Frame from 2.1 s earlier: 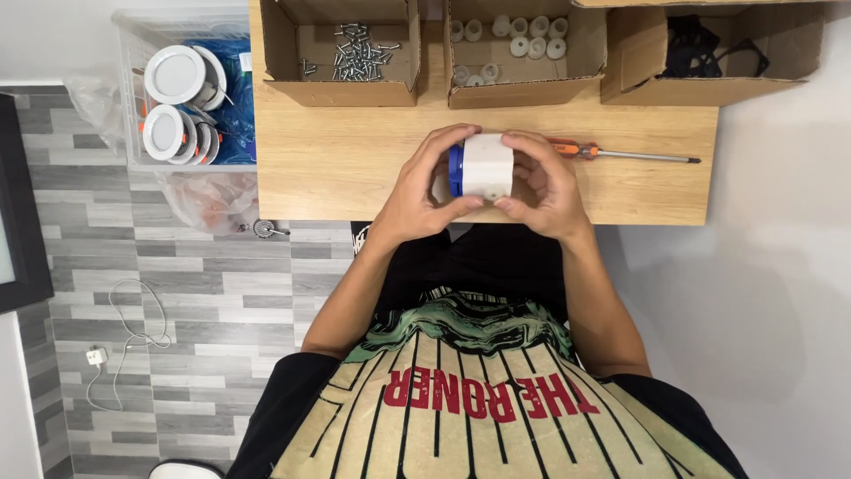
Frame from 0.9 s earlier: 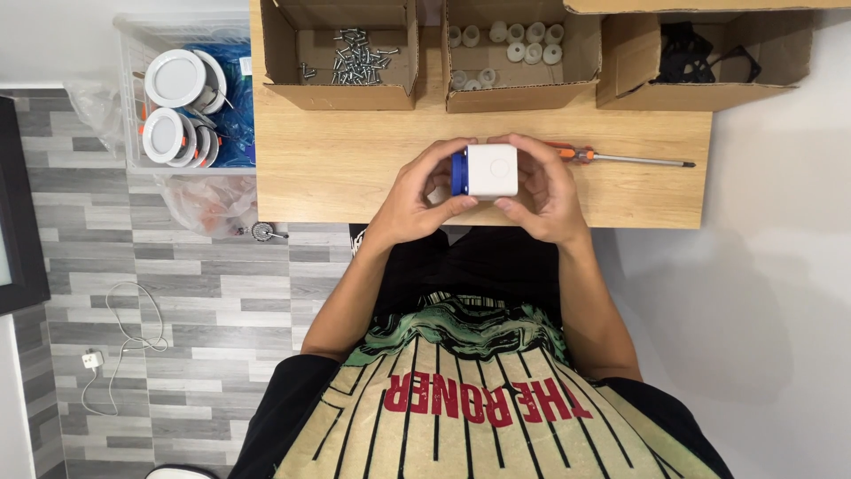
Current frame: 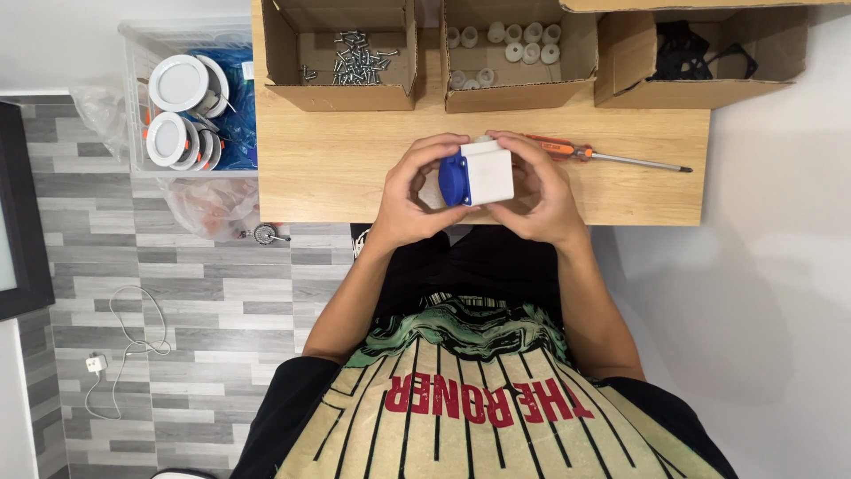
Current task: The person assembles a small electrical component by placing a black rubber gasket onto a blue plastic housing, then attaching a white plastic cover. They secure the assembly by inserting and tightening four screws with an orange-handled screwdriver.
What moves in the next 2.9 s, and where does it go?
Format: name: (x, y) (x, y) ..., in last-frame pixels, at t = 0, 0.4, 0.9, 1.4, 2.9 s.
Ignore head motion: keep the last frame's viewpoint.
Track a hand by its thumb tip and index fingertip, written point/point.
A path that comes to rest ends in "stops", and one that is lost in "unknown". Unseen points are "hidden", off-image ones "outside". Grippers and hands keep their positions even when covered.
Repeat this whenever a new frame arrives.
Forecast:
assembled white and blue socket: (477, 176) (482, 183) (472, 174) (477, 183) (350, 144)
left hand: (481, 210)/(459, 144) (482, 232)/(476, 145) (484, 221)/(460, 144) (476, 208)/(466, 130) (381, 179)/(320, 103)
right hand: (480, 201)/(501, 142) (478, 209)/(513, 161) (475, 217)/(498, 136) (469, 212)/(490, 155) (467, 199)/(477, 157)

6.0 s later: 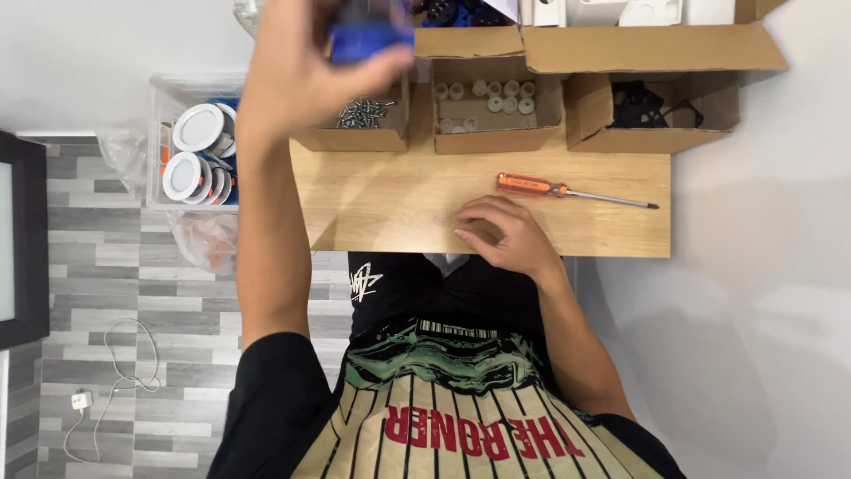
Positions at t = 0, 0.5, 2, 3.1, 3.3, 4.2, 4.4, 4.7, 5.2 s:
blue plastic housing: hidden (434, 210) (465, 218) (469, 211) stops
black rubber gasket: hidden hidden hidden (505, 203) (481, 228) (477, 231) (474, 220) (473, 209) (474, 210)
right hand: (458, 233)/(455, 221) (506, 209)/(506, 201) (661, 100)/(666, 101) (518, 214)/(530, 203) (494, 232)/(500, 223) (493, 230)/(492, 233) (487, 230)/(488, 223) (487, 226)/(483, 220) (487, 221)/(483, 216)

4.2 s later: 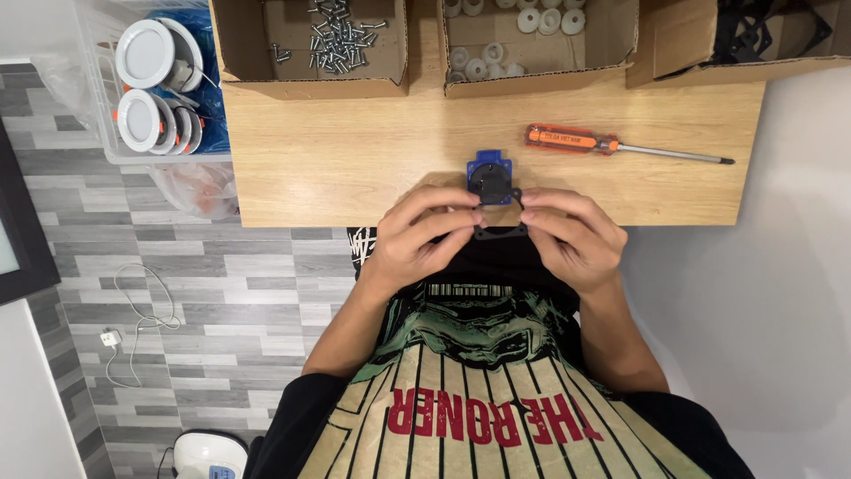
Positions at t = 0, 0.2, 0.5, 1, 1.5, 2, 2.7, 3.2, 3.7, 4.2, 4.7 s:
black rubber gasket: (499, 214) (495, 202) (493, 182) (493, 181) (493, 180) (490, 182) (486, 178) (484, 175) (486, 180) (484, 186) (483, 194)
left hand: (480, 215)/(486, 214) (480, 207)/(486, 211) (477, 201)/(484, 200) (478, 197)/(486, 192) (477, 198)/(485, 192) (478, 198)/(483, 191) (470, 199)/(478, 196) (458, 194)/(473, 199) (468, 205)/(471, 205) (478, 212)/(458, 201) (476, 211)/(469, 186)
right hand: (517, 208)/(517, 213) (510, 210)/(513, 202) (510, 202)/(506, 196) (510, 194)/(505, 187) (508, 195)/(503, 187) (507, 195)/(504, 187) (505, 192)/(502, 188) (508, 188)/(503, 196) (514, 194)/(505, 201) (520, 177)/(512, 172) (504, 177)/(505, 175)

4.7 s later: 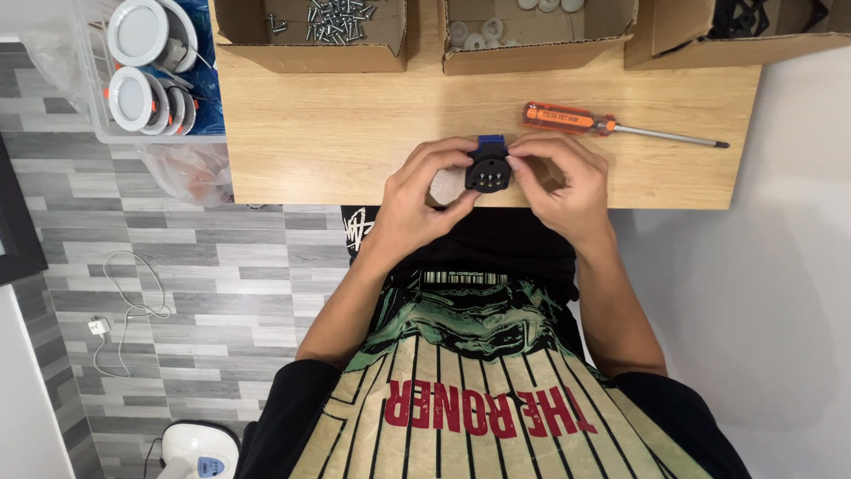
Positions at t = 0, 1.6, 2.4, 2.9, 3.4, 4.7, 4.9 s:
blue plastic housing: (488, 165) (481, 172) (460, 155) (455, 151) (447, 155) (452, 156) (485, 174)
black rubber gasket: (488, 170) (481, 178) (461, 160) (456, 155) (451, 159) hidden hidden
white plastic cover: hidden hidden hidden hidden outside (509, 179) (515, 179)
left hand: (480, 188)/(474, 160) (483, 199)/(489, 136) (473, 188)/(461, 100) (469, 183)/(458, 99) (473, 178)/(459, 108) (467, 186)/(457, 117) (502, 204)/(491, 135)
right hand: (509, 154)/(510, 152) (496, 188)/(505, 163) unknown

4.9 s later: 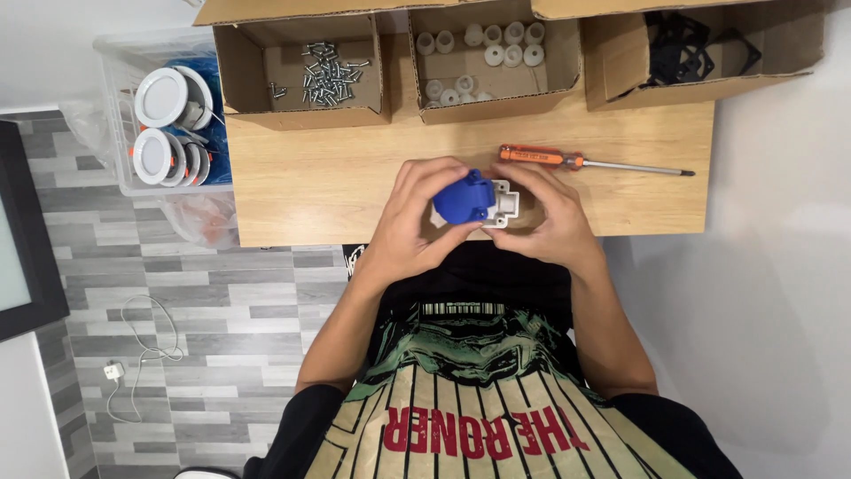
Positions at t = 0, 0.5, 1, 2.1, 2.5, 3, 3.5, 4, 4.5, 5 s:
blue plastic housing: (464, 200) (485, 205) (486, 206) (482, 207) (472, 213) (444, 210) (438, 203) (444, 192) (450, 184) (469, 174)
white plastic cover: (495, 204) (488, 207) (488, 209) (483, 209) (473, 217) (448, 211) (442, 202) (447, 191) (452, 186) (468, 178)
small white round grommet: hidden hidden hidden hidden hidden hidden hidden hidden (458, 93) (487, 242)
left hand: (483, 226)/(466, 166) (492, 237)/(485, 169) (490, 239)/(488, 179) (493, 237)/(489, 192) (483, 247)/(479, 193) (457, 111)/(462, 79) (438, 67)/(430, 40) (435, 67)/(442, 62) (477, 123)/(474, 80) (486, 254)/(488, 254)
right hand: (486, 226)/(496, 167) (486, 228)/(492, 165) (483, 229)/(491, 166) (483, 230)/(489, 171) (468, 232)/(474, 173) (440, 235)/(447, 181) (432, 233)/(440, 179) (437, 219)/(444, 167) (448, 214)/(457, 161) (494, 266)/(504, 229)

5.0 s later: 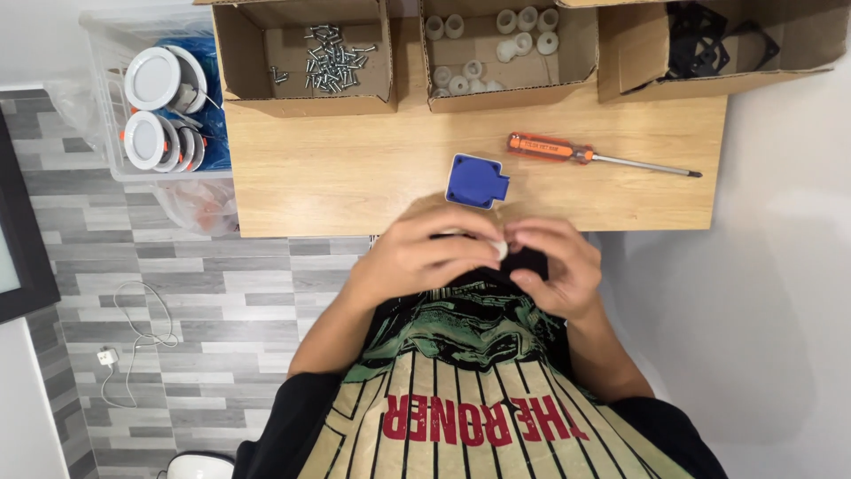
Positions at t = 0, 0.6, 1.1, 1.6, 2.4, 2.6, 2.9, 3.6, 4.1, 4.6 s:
blue plastic housing: (477, 181) (477, 181) (490, 176) (485, 174) (482, 187) (488, 195) (502, 205) (489, 188) stops
white plastic cover: (476, 185) (476, 185) (488, 178) (487, 176) (495, 184) (498, 183) (498, 198) (484, 192) stops
small white round grommet: (497, 249) (551, 213) (541, 187) (521, 188) (518, 185) (520, 182) hidden hidden hidden hidden
orange-handled screwdriver: (601, 158) (601, 158) (601, 158) (601, 158) (601, 158) (601, 158) (601, 158) (641, 156) (645, 136) hidden
left hand: (497, 262)/(501, 263) (500, 213)/(486, 182) (504, 201)/(498, 157) (504, 203)/(492, 154) (504, 217)/(481, 166) (510, 221)/(485, 180) (523, 226)/(511, 196) (505, 216)/(488, 172) (503, 225)/(489, 172) (504, 215)/(493, 164)
right hand: (503, 271)/(513, 234) (546, 223)/(561, 208) (538, 194)/(547, 177) (520, 191)/(521, 179) (517, 189)/(525, 177) (524, 186)/(526, 182) (532, 178)/(516, 187) (545, 153)/(556, 123) (697, 149)/(706, 116) (482, 36)/outside

